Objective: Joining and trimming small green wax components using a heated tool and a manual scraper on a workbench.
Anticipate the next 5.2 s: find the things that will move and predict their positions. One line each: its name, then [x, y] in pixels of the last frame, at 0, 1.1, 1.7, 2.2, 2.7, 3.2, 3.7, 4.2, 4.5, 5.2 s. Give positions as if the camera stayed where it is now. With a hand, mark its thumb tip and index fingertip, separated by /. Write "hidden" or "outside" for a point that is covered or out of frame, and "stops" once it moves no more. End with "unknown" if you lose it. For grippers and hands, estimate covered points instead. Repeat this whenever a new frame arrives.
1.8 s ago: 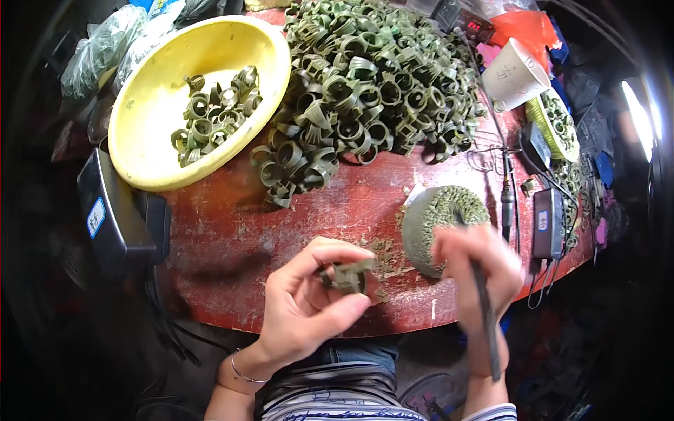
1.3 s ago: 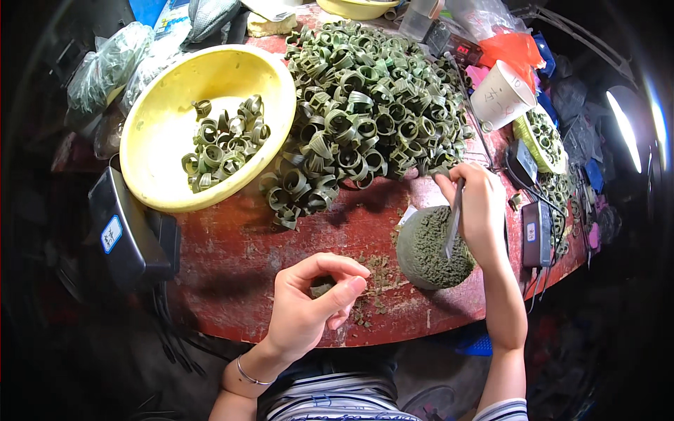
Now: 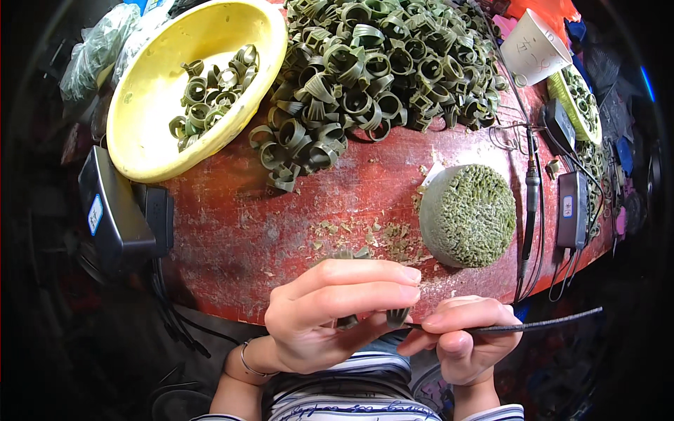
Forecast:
flat metal scraper: [505, 327] [496, 332] [503, 327] [513, 343] [520, 343] [447, 325] [447, 202] [425, 260] [415, 336] [491, 337]
green wax ring: [345, 319] [341, 310] [347, 308] [365, 309] [358, 286] [341, 293] [280, 269] [290, 249] [320, 278] [328, 287]
green wax ring: [397, 314] [396, 306] [405, 300] [415, 311] [406, 293] [400, 285] [311, 225] [275, 214] [331, 222] [353, 238]
green wax ring: hidden hidden hidden hidden hidden hidden hidden [365, 200] [384, 271] [384, 292]
left hand: [403, 318]/[394, 294] [408, 318]/[392, 275] [415, 332]/[408, 273] [415, 336]/[422, 276] [416, 321]/[410, 269] [407, 313]/[395, 259] [320, 253]/[325, 202] [332, 251]/[334, 213] [375, 304]/[367, 226] [365, 315]/[379, 261]
right hand: [435, 337]/[430, 317] [423, 328]/[434, 306] [435, 328]/[446, 305] [445, 337]/[450, 316] [457, 333]/[458, 311] [406, 294]/[409, 278] [403, 134]/[412, 120] [380, 213]/[397, 200] [382, 302]/[384, 280] [447, 345]/[440, 308]

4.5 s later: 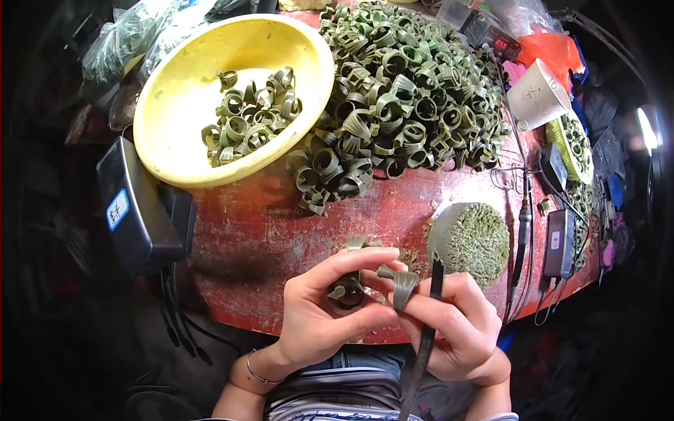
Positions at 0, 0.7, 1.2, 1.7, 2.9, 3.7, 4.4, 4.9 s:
flat metal scraper: [425, 339] [487, 337] [492, 317] [495, 335] [444, 337] [477, 345] [480, 339] [486, 339]
green wax ring: [345, 292] [354, 299] [350, 295] [356, 299] [349, 306] [343, 324] [346, 320] [350, 322]
green wax ring: [358, 244] [376, 258] [381, 267] [385, 266] [333, 255] [337, 273] [349, 272] [350, 272]
green wax ring: [400, 286] [401, 303] [393, 307] [402, 309] [394, 303] [394, 310] stops
left hand: [391, 314]/[388, 249] [384, 322]/[397, 278] [383, 296]/[405, 290] [397, 302]/[409, 292] [410, 330]/[393, 283] [402, 335]/[391, 286] [400, 331]/[402, 286] [408, 339]/[396, 293]
right hand: [396, 313]/[402, 292] [454, 341]/[444, 317] [452, 317]/[450, 303] [447, 332]/[447, 316] [407, 312]/[410, 299] [438, 340]/[434, 314] [453, 343]/[440, 315] [449, 342]/[440, 316]

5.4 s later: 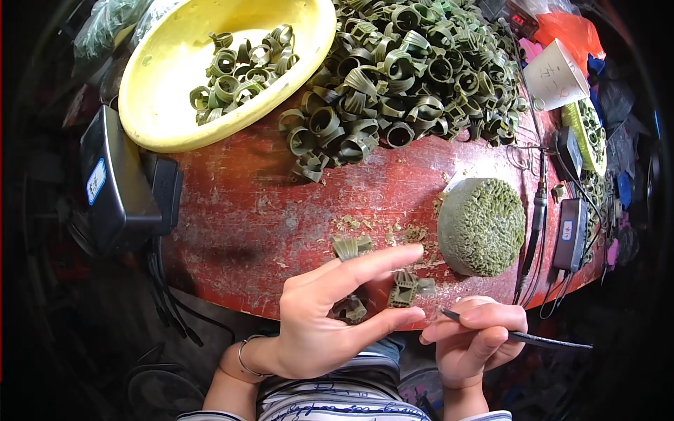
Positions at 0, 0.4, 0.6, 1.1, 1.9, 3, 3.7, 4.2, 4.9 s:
flat metal scraper: [516, 335] [519, 336] [523, 331] [340, 216] [504, 358] [489, 345] [443, 338] [474, 367] [469, 362]
green wax ring: [350, 309] [338, 340] [332, 354] [325, 335] [313, 303] [339, 293] [331, 298] [308, 312] [311, 313]
green wax ring: [350, 247] [297, 311] [303, 288] [237, 227] [294, 245] [325, 241] [300, 242] [268, 256] [273, 256]
green wax ring: [408, 288] [324, 321] [324, 287] [258, 223] [317, 240] [345, 236] [319, 233] [287, 243] [292, 247]
green wax ring: hidden hidden hidden hidden [379, 310] [393, 298] [392, 288] [372, 296] [380, 304]
left hand: [412, 316]/[407, 251] [409, 355]/[416, 286] [404, 339]/[395, 273] [271, 267]/[288, 239] [384, 349]/[375, 284] [393, 330]/[397, 271] [385, 305]/[401, 261] [380, 322]/[362, 269] [383, 327]/[368, 271]
right hand: [488, 338]/[467, 313] [515, 334]/[493, 304] [504, 316]/[480, 287] [322, 183]/[330, 163] [469, 368]/[459, 315] [448, 348]/[441, 313] [402, 308]/[406, 289] [445, 377]/[441, 312] [439, 365]/[433, 317]

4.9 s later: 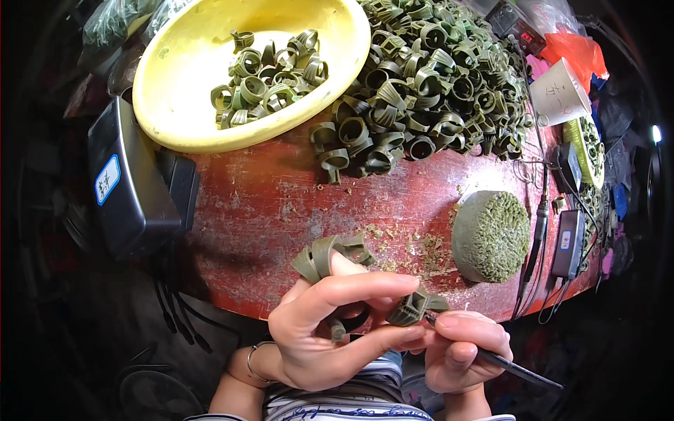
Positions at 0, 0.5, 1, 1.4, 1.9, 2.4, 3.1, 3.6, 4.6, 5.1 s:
flat metal scraper: [493, 357] [497, 357] [466, 251] [399, 243] [465, 328] [526, 335] [529, 325] [527, 324] [485, 329] [496, 332]
green wax ring: [345, 320] [349, 315] [318, 286] [273, 267] [327, 294] [355, 327] [364, 309] [376, 309] [379, 305] [370, 322]
green wax ring: [306, 264] [318, 258] [318, 251] [317, 244] [316, 236] [323, 274] hidden hidden [352, 249] [369, 265]
green wax ring: [326, 255] [337, 249] [331, 218] [306, 203] [338, 230] [344, 264] [388, 248] [382, 245] [370, 241] [392, 262]
green wax ring: [413, 308] [417, 304] [346, 248] [354, 239] [365, 227] [375, 255] [411, 251] [404, 248] [393, 242] [414, 265]
green wax ring: hidden hidden hidden [362, 182] [389, 281] [420, 313] [424, 300] [429, 307] [428, 298] [434, 316]
left hand: [412, 330]/[405, 277] [419, 321]/[411, 269] [317, 243]/[328, 198] [312, 243]/[323, 214] [391, 307]/[386, 243] [417, 328]/[431, 288] [423, 318]/[427, 267] [430, 308]/[433, 284] [433, 321]/[432, 277] [428, 357]/[424, 293]
right hand: [468, 361]/[457, 318] [481, 364]/[466, 324] [422, 184]/[423, 164] [378, 194]/[390, 182] [425, 319]/[430, 290] [481, 346]/[465, 317] [477, 323]/[485, 304] [487, 331]/[476, 307] [435, 316]/[459, 278] [456, 337]/[468, 296]

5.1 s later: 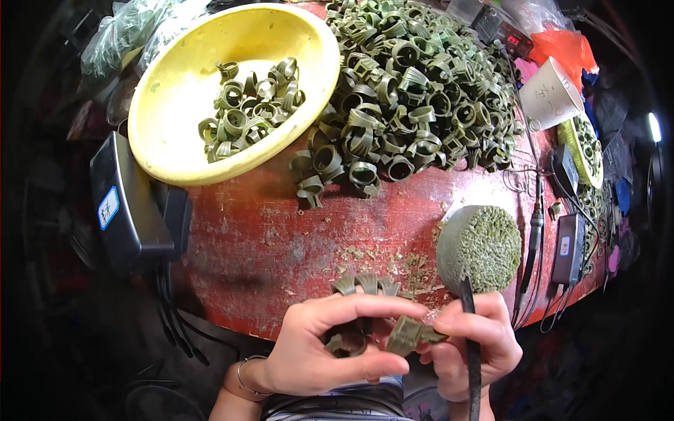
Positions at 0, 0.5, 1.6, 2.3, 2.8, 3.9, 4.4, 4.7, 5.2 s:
flat metal scraper: [473, 353] [490, 381] [482, 398] [493, 385] [493, 366] [493, 385] [489, 377] [473, 350] [475, 296]
green wax ring: [345, 341] [340, 342] [357, 354] [365, 351] [357, 343] [370, 342] [367, 342] [364, 339] [306, 326]
green wax ring: [344, 286] [332, 287] hidden hidden hidden hidden hidden [354, 289] [331, 300]
green wax ring: [366, 283] [354, 282] hidden hidden [372, 292] hidden hidden [373, 282] [345, 297]
green wax ring: [389, 286] [376, 285] hidden hidden [391, 294] hidden hidden [392, 284] [361, 296]
green wax ring: [409, 336] [401, 335] [412, 344] [417, 341] [411, 328] [422, 333] [416, 335] [421, 328] [384, 293]
left hand: [403, 376]/[401, 313] [402, 363]/[404, 309] [412, 378]/[407, 323] [419, 372]/[410, 319] [421, 355]/[408, 310] [423, 361]/[411, 316] [418, 362]/[406, 317] [422, 352]/[420, 306] [348, 323]/[368, 277]
right hand: [428, 357]/[445, 316] [456, 402]/[470, 351] [450, 400]/[458, 369] [469, 396]/[462, 361] [470, 370]/[477, 337] [475, 389]/[472, 353] [470, 377]/[460, 346] [442, 329]/[454, 299] [433, 252]/[430, 225]

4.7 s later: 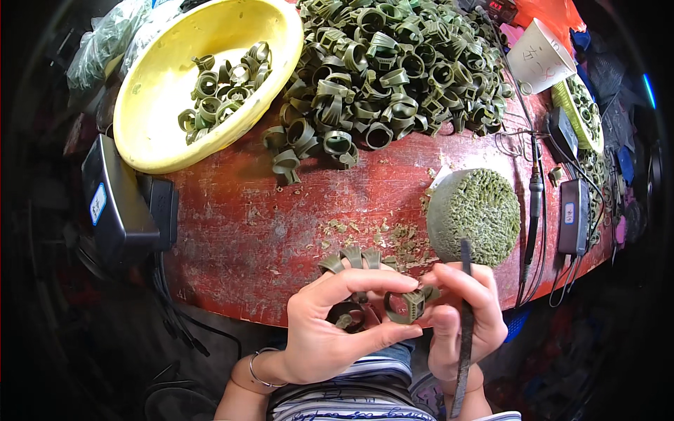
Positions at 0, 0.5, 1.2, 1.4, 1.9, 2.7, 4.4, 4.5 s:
flat metal scraper: [465, 328] [461, 266] [428, 299] [431, 328] [452, 328] [456, 311] [468, 382] [456, 393]
green wax ring: [345, 317] [279, 303] [255, 278] [287, 301] [305, 309] [313, 309] [325, 320] [323, 318]
green wax ring: [332, 264] [302, 274] [255, 225] [265, 246] [284, 253] [310, 258] [313, 266] [314, 265]
green wax ring: [352, 257] [316, 271] [269, 218] [282, 238] [302, 245] [328, 255] [333, 262] [332, 261]
green wax ring: [372, 258] [332, 270] [305, 238] [298, 230] [322, 239] [349, 257] [357, 264] [355, 262]
green wax ring: [406, 304] [355, 265] [331, 236] [325, 229] [354, 241] [373, 266] [382, 268] [381, 267]
green wax ring: [338, 145] [338, 145] [348, 249] [350, 286] [377, 296] [393, 309] [388, 320] [385, 319]
left hand: [410, 331]/[403, 280] [319, 298]/[339, 249] [300, 277]/[297, 226] [348, 315]/[336, 242] [368, 324]/[367, 263] [366, 316]/[379, 292] [384, 343]/[391, 291] [383, 341]/[390, 287]
right hand: [429, 305]/[440, 272] [411, 220]/[405, 192] [371, 267]/[374, 230] [377, 300]/[381, 266] [397, 311]/[406, 270] [422, 285]/[398, 279] [407, 367]/[409, 345] [385, 374]/[390, 362]

